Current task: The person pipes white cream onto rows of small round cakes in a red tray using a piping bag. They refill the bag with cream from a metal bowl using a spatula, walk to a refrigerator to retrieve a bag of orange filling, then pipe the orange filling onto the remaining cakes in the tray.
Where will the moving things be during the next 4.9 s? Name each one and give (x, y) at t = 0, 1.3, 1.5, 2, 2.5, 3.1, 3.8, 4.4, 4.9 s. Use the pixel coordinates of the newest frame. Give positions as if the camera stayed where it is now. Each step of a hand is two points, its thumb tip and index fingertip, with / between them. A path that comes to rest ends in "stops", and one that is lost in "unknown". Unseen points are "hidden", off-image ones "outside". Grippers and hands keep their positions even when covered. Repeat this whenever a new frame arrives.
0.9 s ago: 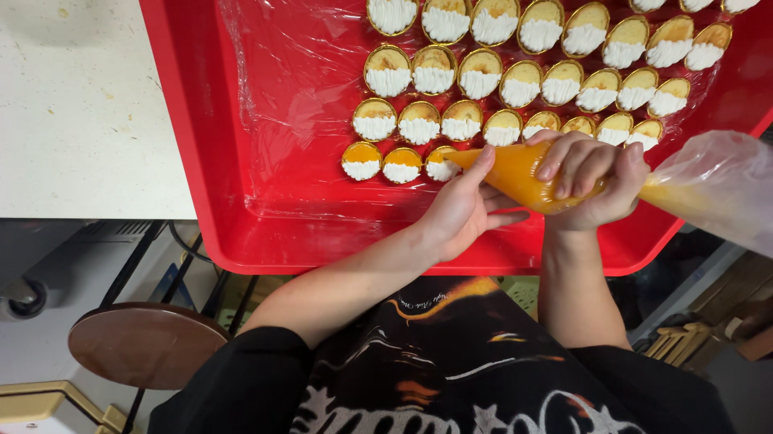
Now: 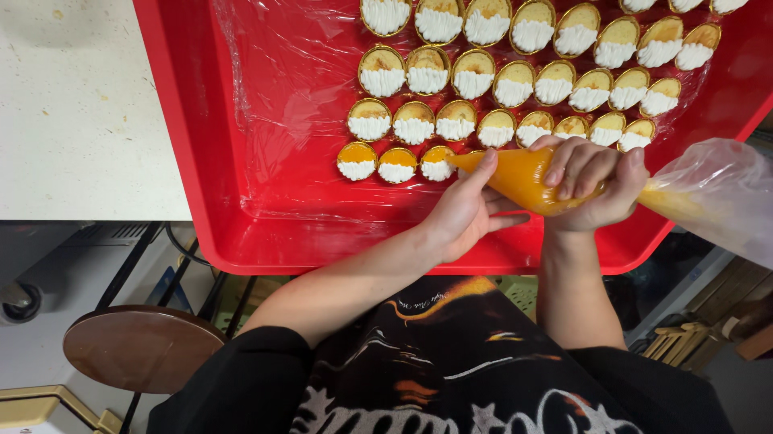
piping bag of orange filling: (550, 181) (554, 176) (554, 176) (555, 166) (576, 185) (613, 223) (563, 183) (556, 171) (556, 169)
left hand: (487, 153)/(513, 159) (493, 150)/(522, 162) (494, 151)/(523, 163) (494, 143)/(522, 156) (521, 150)/(544, 164) (557, 175)/(573, 174) (509, 166)/(534, 166) (499, 156)/(527, 155) (499, 152)/(527, 153)
right hand: (642, 153)/(585, 201) (655, 146)/(595, 195) (655, 146)/(596, 196) (655, 137)/(597, 187) (702, 179)/(624, 205) (704, 232)/(660, 210) (658, 166)/(591, 203) (642, 143)/(583, 190) (644, 140)/(585, 185)

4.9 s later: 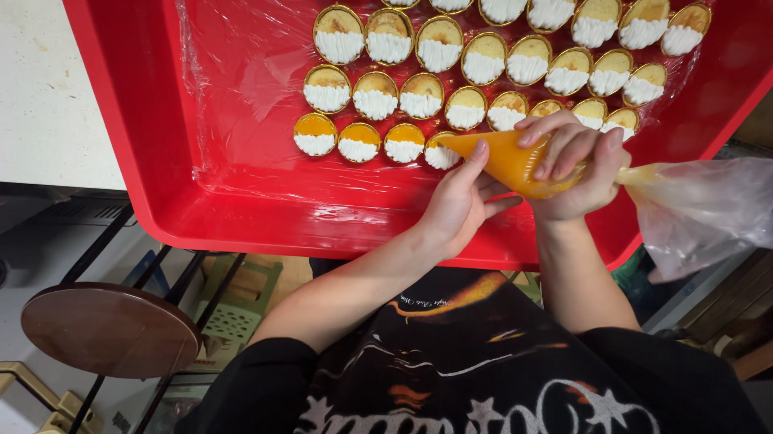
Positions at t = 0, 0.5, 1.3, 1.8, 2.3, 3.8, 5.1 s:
piping bag of orange filling: (534, 164) (538, 162) (542, 163) (547, 160) (550, 160) (554, 161) (584, 174)
left hand: (477, 144)/(508, 148) (481, 144)/(512, 149) (485, 145)/(514, 150) (488, 143)/(515, 147) (490, 144)/(513, 147) (494, 146)/(521, 153) (518, 149)/(545, 158)
right hand: (624, 134)/(562, 182) (631, 134)/(567, 180) (631, 131)/(571, 178) (638, 125)/(578, 172) (641, 126)/(583, 171) (647, 126)/(587, 172) (693, 160)/(613, 188)

